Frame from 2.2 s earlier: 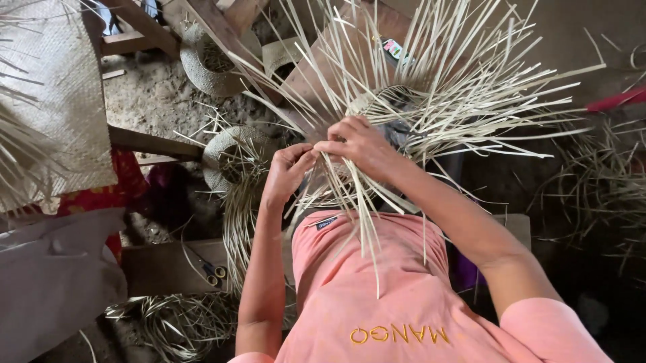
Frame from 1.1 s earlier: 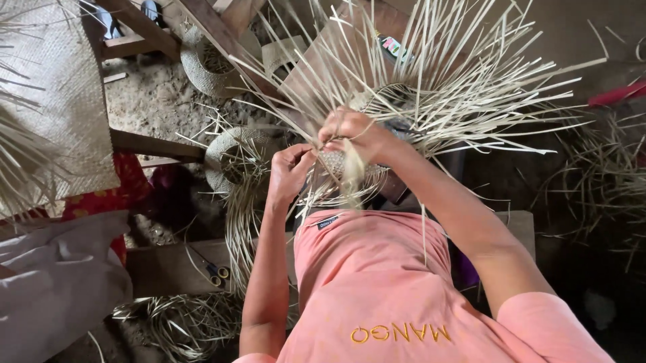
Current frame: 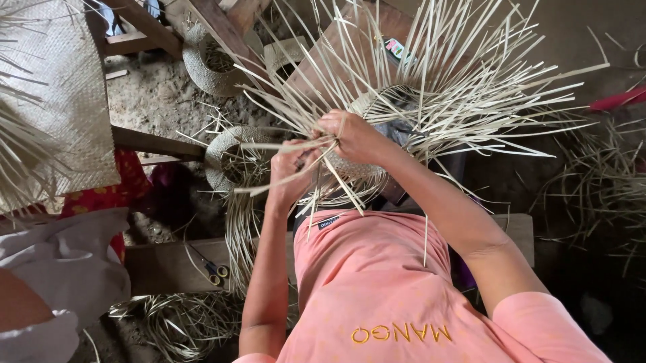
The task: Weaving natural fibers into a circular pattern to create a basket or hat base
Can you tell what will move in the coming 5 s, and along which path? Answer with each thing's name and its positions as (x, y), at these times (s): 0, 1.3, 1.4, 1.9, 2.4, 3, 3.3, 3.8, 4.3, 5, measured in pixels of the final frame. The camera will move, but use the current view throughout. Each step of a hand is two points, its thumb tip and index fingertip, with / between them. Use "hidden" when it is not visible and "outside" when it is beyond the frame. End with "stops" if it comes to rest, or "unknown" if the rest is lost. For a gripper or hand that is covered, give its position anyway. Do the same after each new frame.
left hand: (319, 154)/(322, 151) (325, 150)/(331, 151) (323, 152)/(324, 155) (328, 141)/(330, 152) (326, 146)/(329, 147) (328, 142)/(332, 147) (336, 144)/(336, 149) (329, 138)/(331, 147) (335, 138)/(339, 138) (337, 132)/(340, 138)
right hand: (319, 142)/(325, 142) (328, 147)/(323, 145) (328, 144)/(324, 144) (335, 154)/(332, 151) (328, 141)/(332, 135) (348, 168)/(335, 146) (350, 151)/(331, 131) (343, 157)/(339, 146) (335, 133)/(335, 125) (335, 131)/(335, 114)

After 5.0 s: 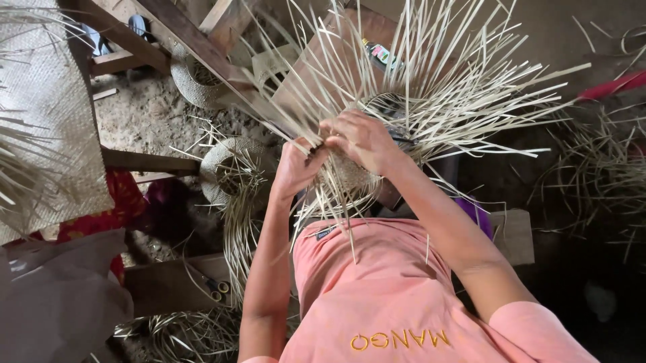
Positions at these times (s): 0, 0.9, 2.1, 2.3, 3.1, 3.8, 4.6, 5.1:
left hand: (328, 145)/(331, 151) (328, 150)/(331, 151) (342, 155)/(338, 151) (336, 146)/(335, 149) (335, 137)/(331, 148) (341, 133)/(331, 148) (338, 139)/(331, 144) (348, 133)/(336, 143)
right hand: (326, 144)/(325, 127) (338, 151)/(333, 146) (330, 136)/(334, 138) (332, 137)/(338, 134) (344, 145)/(341, 143) (346, 136)/(345, 137) (354, 136)/(352, 135) (348, 117)/(353, 120)

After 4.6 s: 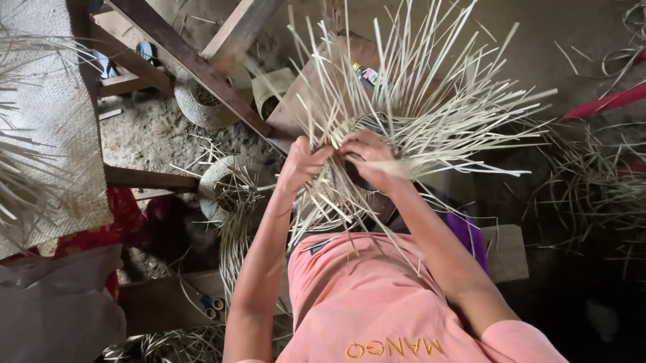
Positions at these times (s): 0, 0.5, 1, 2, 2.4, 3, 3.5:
partly woven straw basket with loose fiber ends: (363, 158) (364, 157) (366, 159) (362, 157) (363, 159) (355, 162) (353, 168)
left hand: (329, 157)/(323, 162) (338, 152)/(327, 161) (337, 142)/(330, 155) (341, 150)/(332, 157) (332, 147)/(325, 155) (324, 153)/(323, 159) (245, 167)/(284, 206)
right hand: (343, 154)/(341, 154) (338, 137)/(343, 139) (347, 150)/(345, 150) (319, 84)/(330, 93) (353, 172)/(339, 145) (308, 194)/(289, 198) (305, 177)/(303, 179)

